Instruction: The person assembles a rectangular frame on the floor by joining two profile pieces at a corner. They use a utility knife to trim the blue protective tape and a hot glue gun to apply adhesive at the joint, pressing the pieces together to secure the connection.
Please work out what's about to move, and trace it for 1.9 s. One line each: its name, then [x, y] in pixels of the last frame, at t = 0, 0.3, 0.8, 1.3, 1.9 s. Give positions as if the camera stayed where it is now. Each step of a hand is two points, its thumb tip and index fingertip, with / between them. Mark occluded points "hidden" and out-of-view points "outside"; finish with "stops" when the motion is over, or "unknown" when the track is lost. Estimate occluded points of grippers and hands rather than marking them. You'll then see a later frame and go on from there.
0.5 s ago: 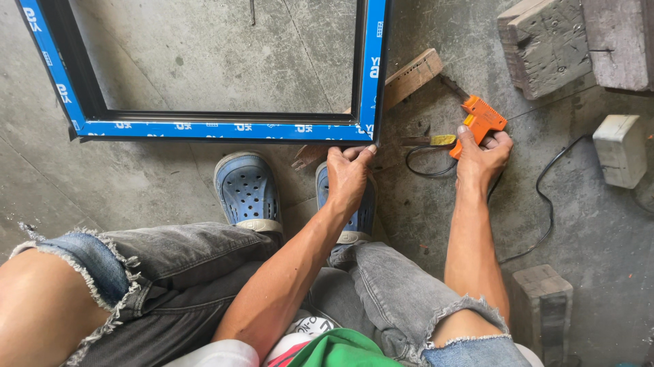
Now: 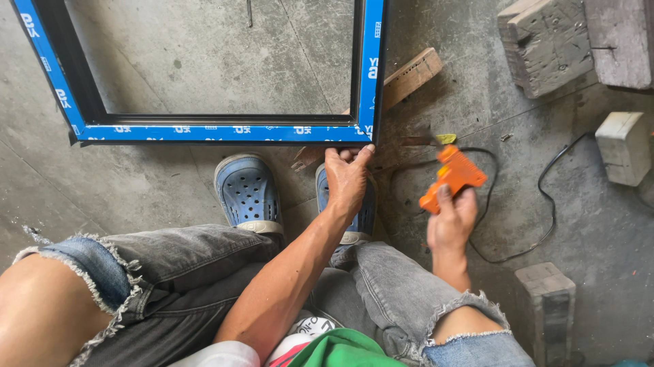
orange corded gun-shaped heating tool: [457, 173] [429, 197] [428, 205] [411, 166] [493, 145]
left hand: [369, 148]/[351, 147] [367, 150]/[350, 149] [371, 153]/[352, 149] [413, 179]/[406, 163] [489, 153]/[496, 121]
right hand: [441, 183]/[455, 173] [420, 206]/[427, 196] [414, 211]/[442, 213] [414, 197]/[423, 187] [501, 150]/[515, 155]

